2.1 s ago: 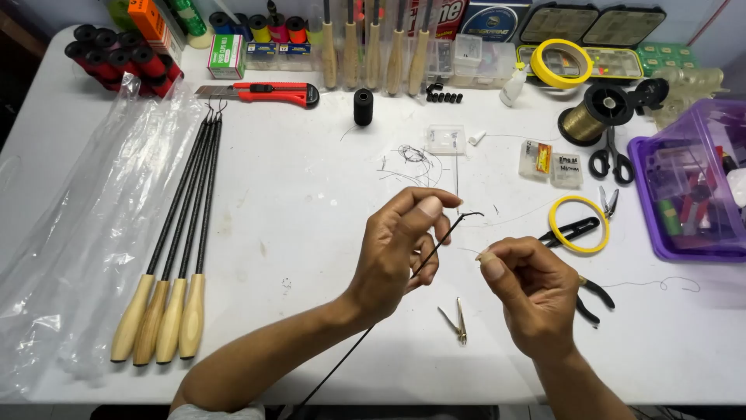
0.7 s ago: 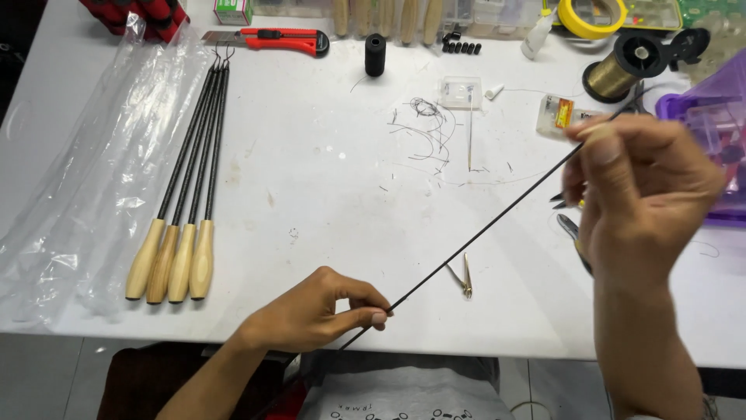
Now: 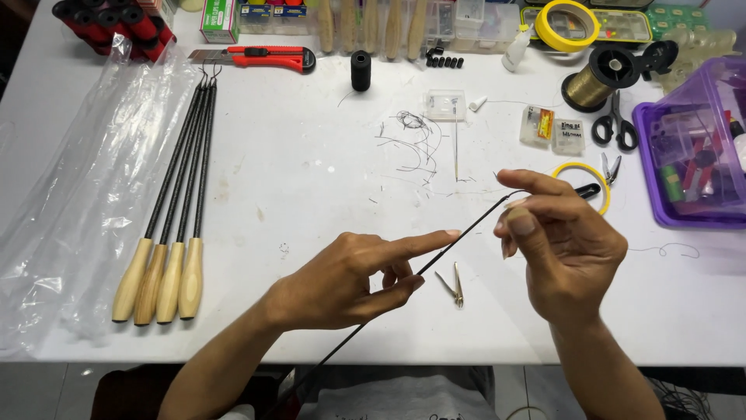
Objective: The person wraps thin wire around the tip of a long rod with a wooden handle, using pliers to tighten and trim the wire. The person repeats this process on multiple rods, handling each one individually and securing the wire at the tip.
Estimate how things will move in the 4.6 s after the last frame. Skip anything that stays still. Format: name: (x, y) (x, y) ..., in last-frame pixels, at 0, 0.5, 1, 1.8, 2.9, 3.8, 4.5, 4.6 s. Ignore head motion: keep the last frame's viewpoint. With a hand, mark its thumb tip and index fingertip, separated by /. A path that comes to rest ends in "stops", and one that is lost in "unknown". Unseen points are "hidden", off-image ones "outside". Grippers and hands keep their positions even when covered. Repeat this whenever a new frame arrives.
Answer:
thin black rod with curved tip: (434, 260) (434, 257) (436, 248) (437, 244) (444, 249) (454, 251) (457, 239) (457, 239)
thin wire strand: (513, 204) (460, 239) (457, 237) (458, 242) (464, 245) (463, 241) (470, 242) (470, 242)
left hand: (415, 282)/(451, 235) (429, 275)/(442, 234) (429, 261)/(447, 252) (439, 251)/(443, 233) (431, 259)/(453, 242) (449, 262)/(459, 246) (447, 240)/(452, 237) (446, 239)/(452, 235)
right hand: (521, 214)/(517, 220) (469, 244)/(468, 238) (466, 241)/(465, 237) (466, 252)/(475, 249) (473, 261)/(460, 226) (471, 247)/(471, 239) (480, 247)/(477, 240) (479, 247)/(475, 242)

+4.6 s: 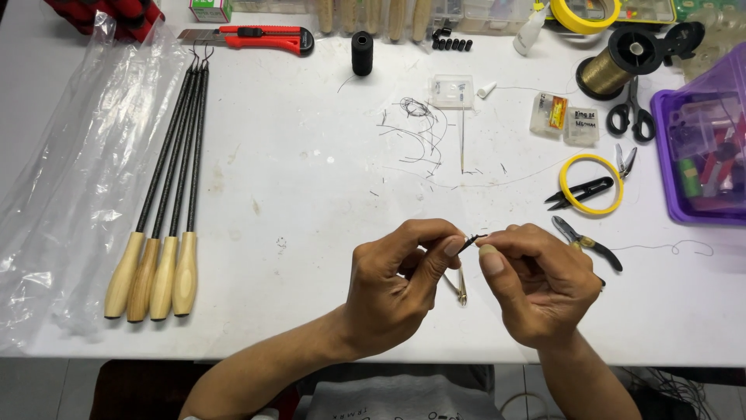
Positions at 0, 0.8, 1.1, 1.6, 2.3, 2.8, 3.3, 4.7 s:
left hand: (454, 244)/(460, 240) (459, 248)/(461, 245) (461, 250)/(461, 248) (461, 249)/(462, 248) (464, 255)/(463, 242) (458, 251)/(466, 235) (453, 253)/(465, 232) (458, 260)/(461, 262)
right hand: (489, 251)/(484, 245) (492, 251)/(493, 250) (484, 256)/(483, 251) (483, 254)/(480, 251) (482, 246)/(481, 243) (500, 255)/(495, 256) (513, 255)/(512, 262) (512, 260)/(513, 265)

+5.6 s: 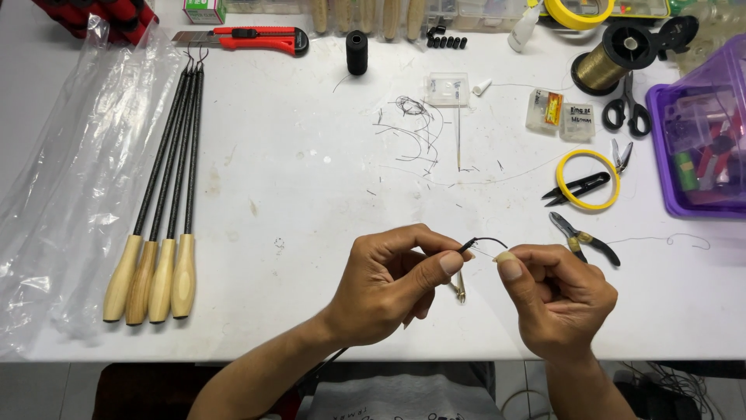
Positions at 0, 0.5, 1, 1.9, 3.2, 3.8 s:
thin black rod with curved tip: (465, 246) (465, 252) (461, 250) (441, 232) (443, 220) (448, 230)
metal nail clipper: (458, 288) (458, 288) (458, 288) (458, 288) (452, 273) (498, 231)
thin wire strand: (486, 253) (487, 257) (489, 257) (510, 215) (506, 236) (471, 229)
left hand: (454, 260)/(464, 260) (466, 270)/(471, 253) (476, 259)/(478, 253) (456, 241)/(457, 236) (455, 226)/(456, 226) (461, 227)/(465, 221)
right hand: (507, 259)/(508, 264) (509, 259)/(511, 262) (505, 257)/(507, 262) (566, 173)/(557, 164) (450, 291)/(458, 287) (520, 264)/(560, 215)

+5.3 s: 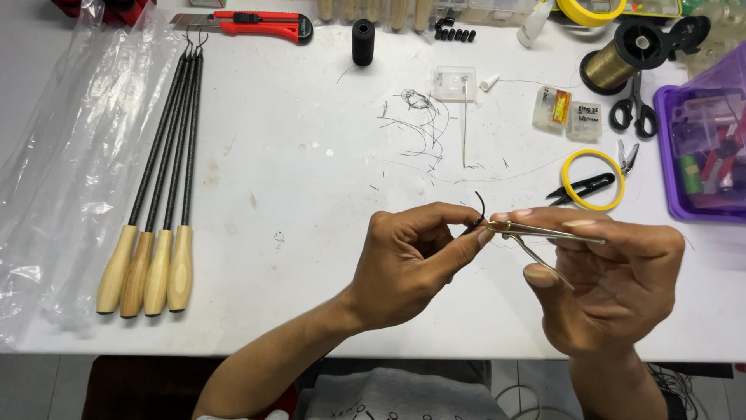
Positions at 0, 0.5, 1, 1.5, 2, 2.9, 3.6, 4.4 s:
thin black rod with curved tip: (470, 230) (470, 229) (469, 230) (469, 230) (468, 229) (449, 211) (460, 221) (453, 210)
metal nail clipper: (534, 236) (526, 238) (517, 244) (513, 245) (511, 246) (459, 281) stops
thin wire strand: (488, 225) (487, 225) (484, 225) (483, 225) (481, 225) (510, 249) (487, 235) (480, 226)
left hand: (484, 237)/(486, 226) (482, 235)/(486, 225) (480, 238)/(489, 224) (479, 236)/(487, 225) (477, 235)/(486, 226) (464, 225)/(464, 220) (475, 234)/(476, 230) (446, 225)/(443, 232)
right hand: (539, 272)/(591, 231) (521, 271)/(577, 238) (514, 278)/(567, 250) (513, 279)/(563, 257) (514, 274)/(560, 254) (451, 298)/(462, 249) (508, 241)/(488, 238) (509, 234)/(510, 242)

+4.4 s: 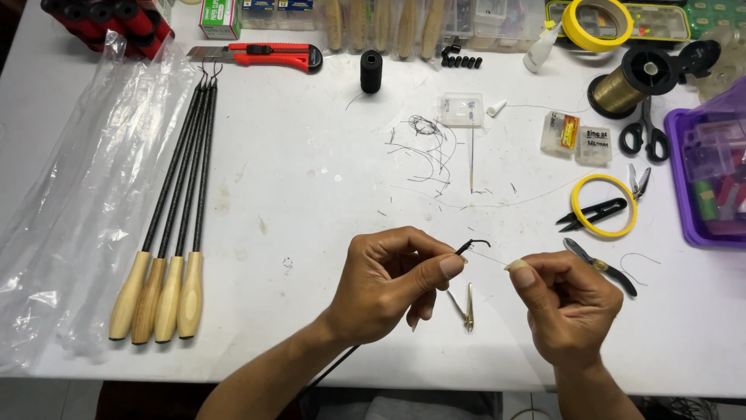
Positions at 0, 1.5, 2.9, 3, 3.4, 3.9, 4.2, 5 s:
thin black rod with curved tip: (463, 249) (469, 251) (481, 261) (481, 263) (492, 280) (481, 265) (482, 270) (477, 269)
thin wire strand: (490, 258) (493, 258) (496, 266) (494, 267) (509, 273) (490, 277) (496, 275) (495, 271)
left hand: (455, 264)/(453, 270) (456, 261)/(470, 266) (468, 272)/(480, 274) (469, 274)/(481, 274) (480, 293)/(483, 291) (474, 281)/(478, 274) (469, 283)/(477, 287) (475, 288)/(473, 264)
right hand: (520, 268)/(521, 275) (522, 267)/(522, 274) (516, 273)/(514, 278) (516, 274)/(512, 272) (537, 263)/(519, 268) (505, 298)/(501, 293) (519, 286)/(517, 279) (507, 286)/(515, 278)

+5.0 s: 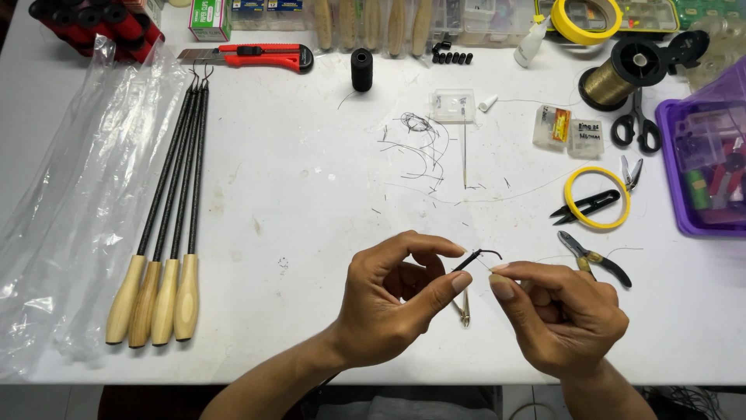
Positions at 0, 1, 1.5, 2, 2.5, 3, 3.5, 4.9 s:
thin black rod with curved tip: (465, 262) (479, 249) (477, 252) (470, 264) (458, 258) (456, 251) (453, 249) (459, 257)
left hand: (464, 281)/(461, 257) (455, 271)/(466, 252) (452, 275)/(463, 254) (457, 277)/(473, 255) (460, 281)/(451, 266) (449, 267)/(444, 270) (448, 267)/(442, 267) (448, 270)/(462, 265)

